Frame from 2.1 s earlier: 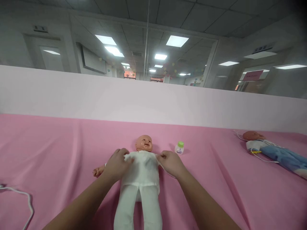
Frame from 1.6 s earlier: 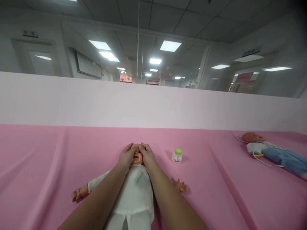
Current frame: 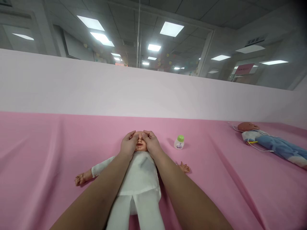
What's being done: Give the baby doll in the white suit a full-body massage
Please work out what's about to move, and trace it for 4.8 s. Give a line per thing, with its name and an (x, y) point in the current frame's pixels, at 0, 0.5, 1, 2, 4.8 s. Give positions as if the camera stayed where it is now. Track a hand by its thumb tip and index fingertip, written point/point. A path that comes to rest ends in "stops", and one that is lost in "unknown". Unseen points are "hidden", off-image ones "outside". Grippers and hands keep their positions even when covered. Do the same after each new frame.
left hand: (138, 135)/(136, 131) (139, 136)/(136, 131) (137, 135)/(136, 131) (136, 135)/(136, 132) (134, 142)/(133, 137)
right hand: (142, 135)/(143, 132) (141, 136)/(143, 132) (143, 136)/(144, 131) (143, 135)/(143, 132) (146, 142)/(144, 137)

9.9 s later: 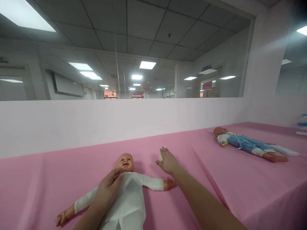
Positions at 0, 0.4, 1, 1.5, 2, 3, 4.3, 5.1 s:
left hand: (122, 173)/(123, 169) (101, 171)/(116, 168) (94, 173)/(115, 167) (95, 173)/(115, 168) (122, 185)/(127, 181) (119, 213)/(125, 194) (117, 206)/(118, 210) (117, 219)/(115, 228)
right hand: (156, 160)/(160, 149) outside/(100, 186) outside/(92, 189) outside/(94, 195) (119, 227)/(107, 223) (136, 190)/(136, 177) (126, 208)/(124, 186) outside/(120, 229)

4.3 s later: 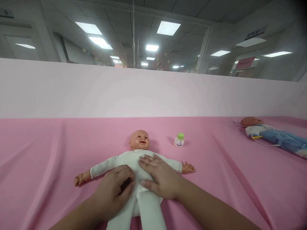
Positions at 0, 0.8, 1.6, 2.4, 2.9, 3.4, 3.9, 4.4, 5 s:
left hand: (132, 182)/(133, 186) (134, 200)/(132, 209) unknown
right hand: (141, 186)/(138, 162) (144, 215)/(138, 212) (151, 167)/(150, 160) (142, 214)/(127, 215) (150, 164)/(147, 153) (150, 167)/(146, 154) (137, 217)/(127, 195) (149, 166)/(146, 153) (144, 184)/(140, 166)

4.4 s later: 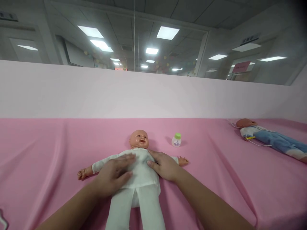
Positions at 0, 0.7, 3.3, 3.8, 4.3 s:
left hand: (132, 173)/(136, 162) (129, 161)/(129, 151) (101, 149)/(100, 152) (98, 150)/(96, 150) (99, 150)/(97, 150)
right hand: (148, 163)/(144, 151) (142, 178)/(139, 162) (172, 145)/(173, 146) unknown

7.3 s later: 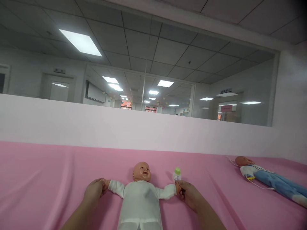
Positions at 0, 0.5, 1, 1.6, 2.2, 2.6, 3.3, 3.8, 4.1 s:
left hand: (107, 180)/(105, 181) (107, 178)/(103, 184) (108, 178)/(107, 181) (115, 179)/(111, 183) (133, 186)/(133, 180) unknown
right hand: (177, 182)/(178, 185) (176, 181)/(180, 188) (176, 183)/(175, 184) (175, 187)/(175, 186) (160, 187)/(159, 176) (156, 202)/(148, 194) (169, 179)/(171, 171) (159, 198)/(153, 191) (171, 182)/(173, 178)

